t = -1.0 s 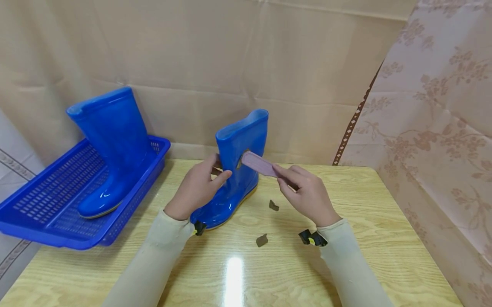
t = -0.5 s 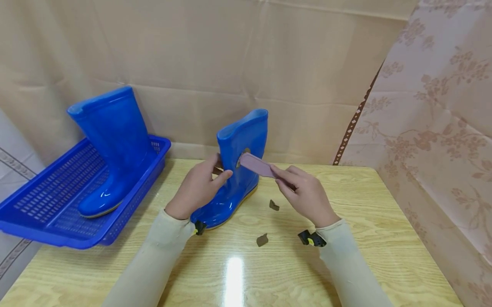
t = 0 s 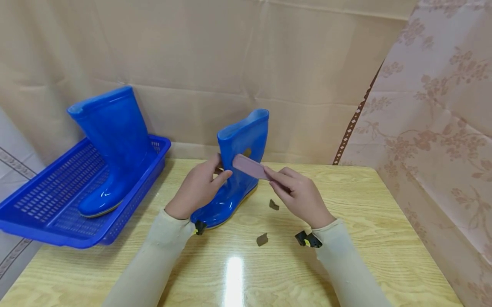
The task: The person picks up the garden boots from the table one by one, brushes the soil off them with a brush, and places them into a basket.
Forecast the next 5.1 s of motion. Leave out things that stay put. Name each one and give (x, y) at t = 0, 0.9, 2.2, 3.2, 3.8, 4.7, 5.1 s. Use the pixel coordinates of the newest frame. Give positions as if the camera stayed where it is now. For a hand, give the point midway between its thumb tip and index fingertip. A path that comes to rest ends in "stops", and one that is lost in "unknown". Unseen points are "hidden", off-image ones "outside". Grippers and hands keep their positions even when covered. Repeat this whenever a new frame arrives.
lilac cleaning brush: (259, 171) (263, 169) (270, 170) (267, 165) (268, 167) (269, 168) (267, 164)

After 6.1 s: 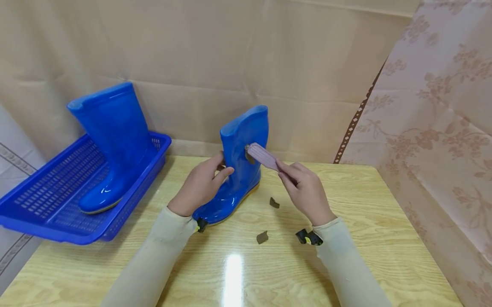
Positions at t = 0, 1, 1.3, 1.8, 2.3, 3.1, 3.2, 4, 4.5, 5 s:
lilac cleaning brush: (271, 163) (272, 164) (273, 161) (273, 163) (279, 165) (290, 167) (289, 160) (286, 167) (290, 153) (289, 158)
brown soil clump: (249, 156) (249, 156) (252, 156) (252, 157) (256, 153) (262, 155) (262, 155) (268, 191) stops
right hand: (278, 168) (279, 169) (279, 168) (280, 169) (284, 170) (295, 170) (295, 166) (293, 170) (297, 168) (295, 173)

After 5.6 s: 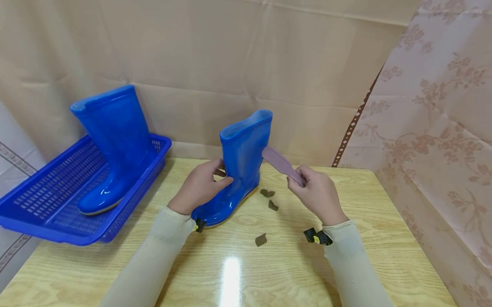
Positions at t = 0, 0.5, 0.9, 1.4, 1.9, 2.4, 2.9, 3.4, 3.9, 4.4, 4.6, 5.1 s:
blue rubber boot: (240, 172) (240, 172) (228, 168) (229, 170) (233, 171) (226, 170) (227, 173) (226, 172) (216, 163) (216, 160) (206, 160) (213, 165)
elongated brown soil strip: hidden hidden hidden hidden hidden (220, 153) (225, 156) (224, 156) (218, 150) (221, 149) (208, 148) (217, 153)
left hand: (232, 171) (230, 170) (222, 167) (228, 171) stops

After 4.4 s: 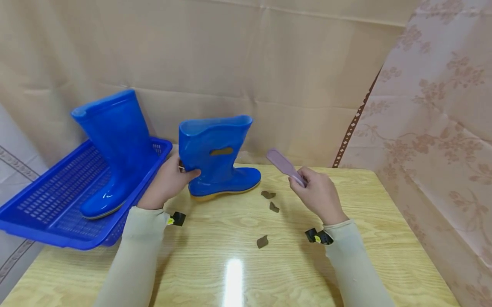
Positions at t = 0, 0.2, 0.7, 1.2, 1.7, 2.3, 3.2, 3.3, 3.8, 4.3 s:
blue rubber boot: (217, 163) (207, 163) (213, 168) (227, 165) (235, 163) stops
lilac cleaning brush: (287, 168) (285, 168) (279, 170) (281, 168) (282, 167) (270, 165) (248, 168) (249, 167) (251, 168) (255, 168)
elongated brown soil strip: (221, 152) (209, 151) (218, 156) (232, 153) (238, 152) (237, 154) (243, 153) stops
left hand: (196, 159) (192, 159) (206, 167) (214, 160) (215, 161) (210, 157) (214, 161) (214, 162) (213, 160) (211, 159)
right hand: (295, 182) (293, 182) (286, 180) (288, 179) (288, 178) (275, 170) (257, 175) (257, 174) (260, 173) (264, 173)

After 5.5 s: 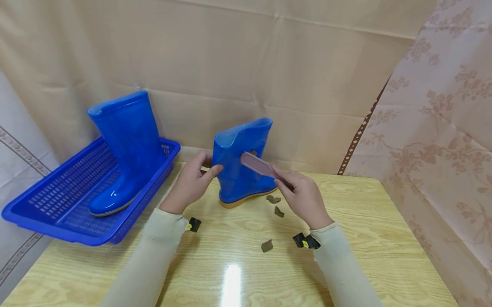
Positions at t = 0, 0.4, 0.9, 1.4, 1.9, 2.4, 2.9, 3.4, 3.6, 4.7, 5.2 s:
lilac cleaning brush: (266, 170) (269, 170) (269, 166) (268, 168) (275, 169) (268, 167) (273, 169) (282, 177) (283, 182) (286, 156) (280, 159)
elongated brown soil strip: (252, 153) (251, 154) (250, 159) (251, 153) (252, 154) (252, 165) (255, 168) (258, 170) (261, 199) (258, 207) (258, 207)
right hand: (274, 174) (278, 175) (278, 172) (277, 174) (284, 175) (277, 173) (282, 174) (289, 179) (290, 184) (292, 175) (286, 177)

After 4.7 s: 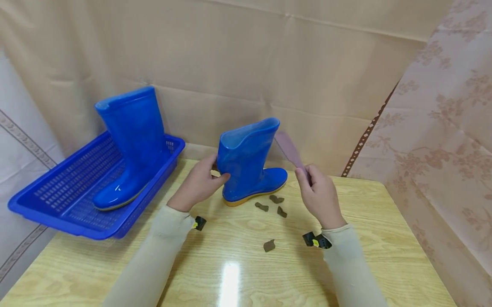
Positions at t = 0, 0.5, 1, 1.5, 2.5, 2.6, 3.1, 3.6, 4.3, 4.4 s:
blue rubber boot: (248, 167) (248, 167) (248, 166) (248, 166) (248, 165) (248, 165) (248, 166) (248, 163) (167, 117) (150, 115)
lilac cleaning brush: (293, 156) (286, 159) (305, 175) (315, 202) (309, 208) stops
left hand: (229, 166) (231, 166) (232, 165) (232, 166) (233, 164) (233, 165) (233, 166) (231, 166) (157, 122) (146, 120)
right hand: (299, 176) (293, 177) (309, 192) (319, 213) (310, 190) (306, 184) stops

